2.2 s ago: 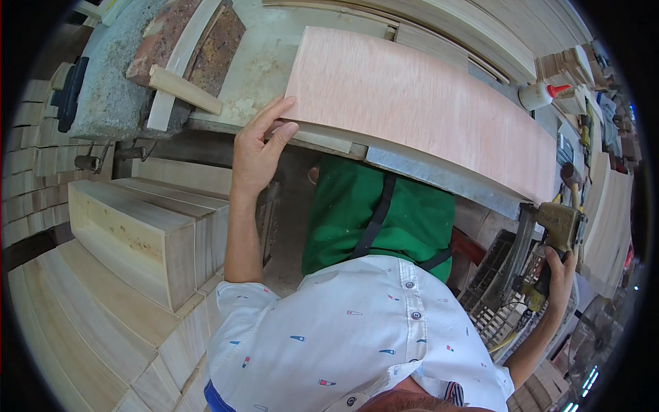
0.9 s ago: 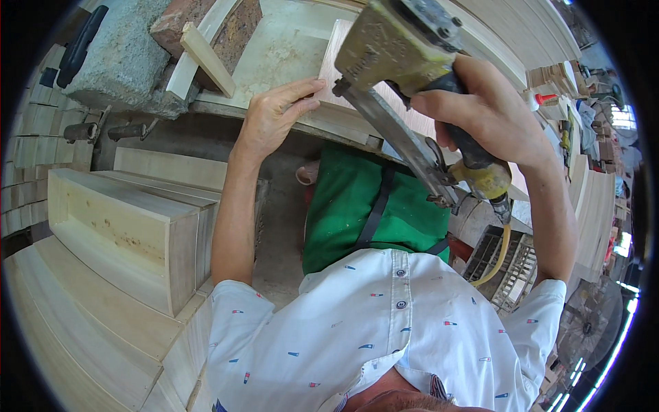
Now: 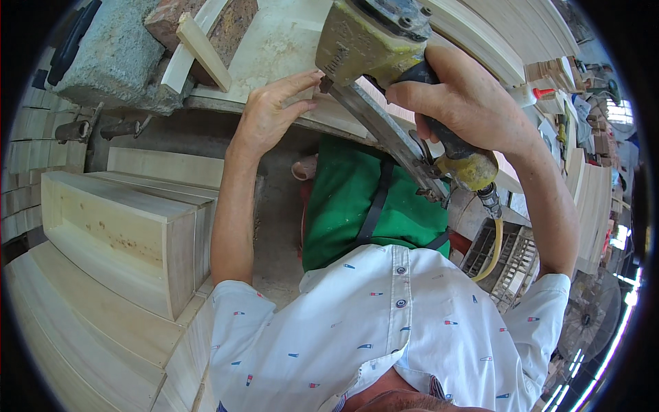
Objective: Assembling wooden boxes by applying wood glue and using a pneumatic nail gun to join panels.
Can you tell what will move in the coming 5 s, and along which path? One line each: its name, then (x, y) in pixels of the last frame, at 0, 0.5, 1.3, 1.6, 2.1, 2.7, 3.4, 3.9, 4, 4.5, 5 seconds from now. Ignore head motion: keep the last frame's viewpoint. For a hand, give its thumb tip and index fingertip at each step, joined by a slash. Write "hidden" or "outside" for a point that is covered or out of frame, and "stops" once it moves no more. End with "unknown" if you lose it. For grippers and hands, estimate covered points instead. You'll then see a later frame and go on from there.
olive-yellow pneumatic nail gun: (402, 84) (495, 135) (500, 149) (521, 164) (534, 193) (549, 212) (549, 216) (568, 228) (571, 221) (559, 176) (558, 160)
left hand: (310, 105)/(318, 74) (306, 105)/(315, 77) (305, 103)/(312, 75) (307, 103)/(314, 75) (299, 101)/(301, 73) (293, 100)/(295, 73) (288, 98)/(288, 72) (285, 103)/(285, 70) (285, 108)/(282, 77) (362, 174)/(362, 149) (392, 197)/(389, 175)
right hand: (401, 89)/(412, 93) (481, 142)/(484, 137) (484, 151)/(480, 145) (504, 170)/(500, 167) (524, 196)/(521, 203) (539, 212)/(538, 213) (543, 215)/(539, 220) (566, 224)/(563, 229) (564, 216)/(563, 221) (551, 169)/(550, 176) (550, 147)/(550, 154)

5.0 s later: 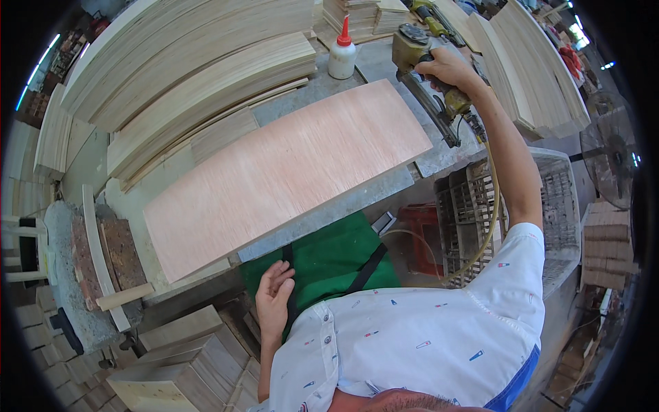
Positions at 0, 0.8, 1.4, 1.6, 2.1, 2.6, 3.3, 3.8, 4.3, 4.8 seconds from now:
wooden box with pinkish plywood panel: (288, 173) (288, 173) (259, 205) (195, 156) (277, 170) (271, 182) (264, 181) (258, 177) (258, 176) (264, 184)
olive-yellow pneumatic nail gun: (427, 77) (449, 103) stops
left hand: (290, 281)/(281, 262) (301, 261)/(283, 238) (313, 260)/(275, 236) (211, 236)/(202, 217) (222, 149)/(226, 155) (179, 198)/(164, 176) (152, 281)/(136, 275) (151, 281)/(136, 275) (154, 283)/(140, 275) (373, 195)/(382, 169)
right hand: (418, 67)/(427, 72) (319, 81)/(323, 70) (255, 188)/(252, 158) (276, 163)/(272, 106) (287, 283)/(293, 233) (360, 228)/(350, 214) (399, 151)/(401, 157) (396, 154)/(403, 160) stops

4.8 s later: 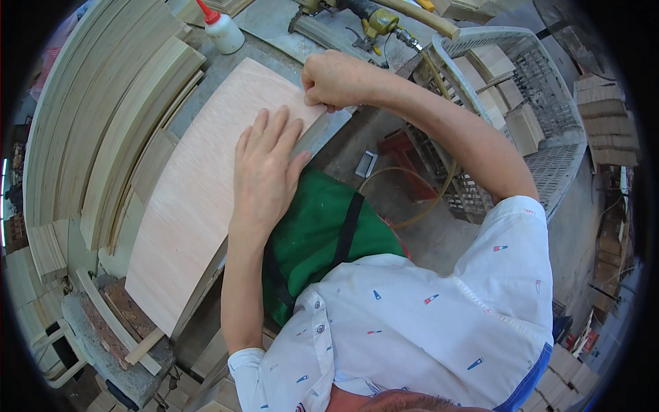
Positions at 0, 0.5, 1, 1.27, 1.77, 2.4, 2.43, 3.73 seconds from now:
olive-yellow pneumatic nail gun: (350, 19) (344, 14) (362, 12) (415, 31) (395, 92) (386, 82) (386, 75) (345, 52)
left hand: (300, 150)/(297, 118) (303, 144)/(305, 116) stops
right hand: (314, 96)/(322, 98) outside outside (404, 20)/(406, 19) (395, 104)/(409, 90) (382, 99)/(396, 84) (380, 89)/(394, 75) (341, 54)/(357, 42)

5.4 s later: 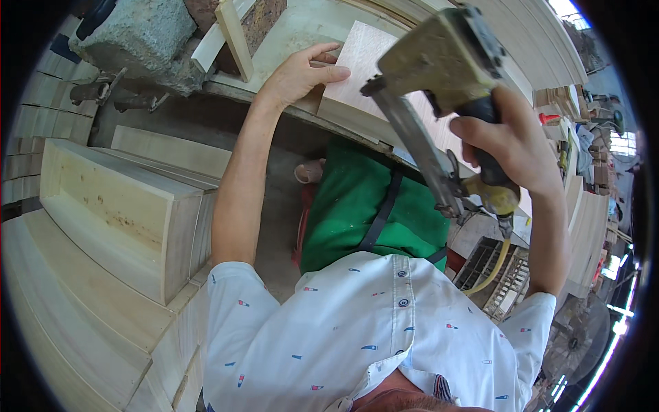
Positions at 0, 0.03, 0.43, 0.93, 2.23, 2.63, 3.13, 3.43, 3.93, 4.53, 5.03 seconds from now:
olive-yellow pneumatic nail gun: (453, 108) (443, 105) (412, 100) (423, 98) (409, 39) (471, 74) (479, 135) (479, 132) (512, 157) (501, 172) (482, 160)
left hand: (347, 74)/(337, 48) (348, 73)/(337, 48) (344, 78)/(338, 52) (349, 75)/(342, 51) (345, 77)/(333, 52) (342, 77)/(329, 54) (339, 73)/(327, 50) (339, 70)/(327, 51) (331, 71)/(321, 50) (332, 69)/(321, 51) (337, 68)/(326, 51)
right hand: (459, 126)/(463, 115) (446, 121)/(452, 110) (414, 113)/(427, 112) (425, 111)/(434, 108) (413, 45)/(417, 33) (482, 94)/(486, 80) (490, 161)/(500, 151) (490, 158)/(499, 150) (522, 187)/(529, 177) (505, 197)/(507, 185) (483, 183)/(487, 173)

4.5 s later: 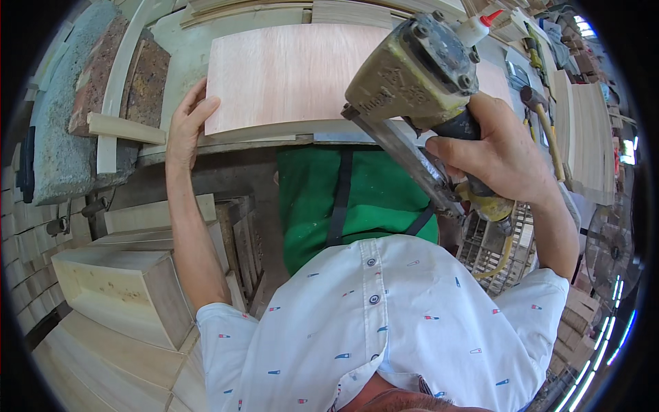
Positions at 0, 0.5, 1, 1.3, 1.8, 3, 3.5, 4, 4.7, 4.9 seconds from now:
wooden box with pinkish plywood panel: (335, 82) (335, 82) (335, 82) (335, 82) (335, 82) (335, 82) (335, 82) (335, 82) (364, 84) (375, 92)
olive-yellow pneumatic nail gun: (427, 111) (393, 110) (397, 110) (488, 146) (484, 151) (524, 170) (521, 167) (549, 179) (532, 120) (520, 116)
right hand: (441, 144)/(447, 124) (395, 142)/(405, 123) (397, 136)/(407, 117) (489, 167)/(499, 166) (483, 166)/(490, 158) (524, 175)/(529, 172) (524, 175)/(528, 177) (558, 172)/(559, 173) (536, 112)/(530, 117) (524, 112)/(522, 119)

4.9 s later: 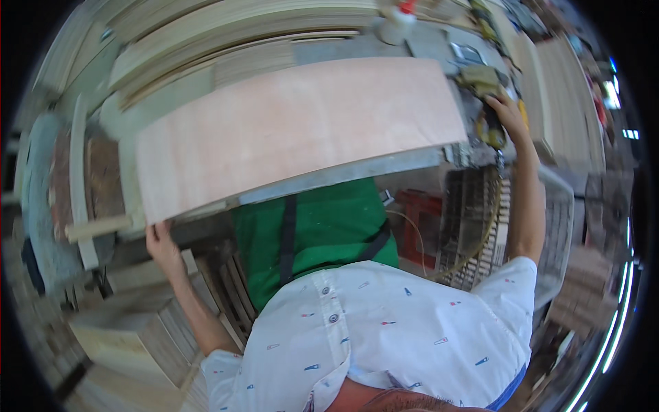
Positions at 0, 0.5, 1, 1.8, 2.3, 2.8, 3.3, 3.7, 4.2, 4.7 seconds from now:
wooden box with pinkish plywood panel: (304, 129) (302, 123) (297, 123) (289, 115) (290, 99) (165, 91) (227, 88) (294, 138) (271, 144) (271, 144)
olive-yellow pneumatic nail gun: (484, 103) (478, 118) stops
yellow-handled pliers: (500, 137) (500, 137) hidden hidden hidden hidden (556, 99) (463, 170) (364, 216) (376, 211)
left hand: (156, 219)/(156, 209) (155, 213)/(163, 210) (136, 210)/(135, 202) (215, 229)/(214, 201) (135, 124)/(147, 102) (105, 4)/(122, 4) (170, 108)/(183, 64) (318, 119)/(310, 105) (374, 236)/(365, 186) (385, 215)/(378, 197)
right hand: (487, 98)/(487, 105) (469, 131)/(462, 122) (481, 80)/(485, 69) (467, 75)/(478, 63) (504, 113)/(503, 112) (496, 116)/(497, 118) (554, 119)/(557, 111) (469, 176)/(462, 161) (373, 202)/(354, 190) (376, 257)/(365, 208)

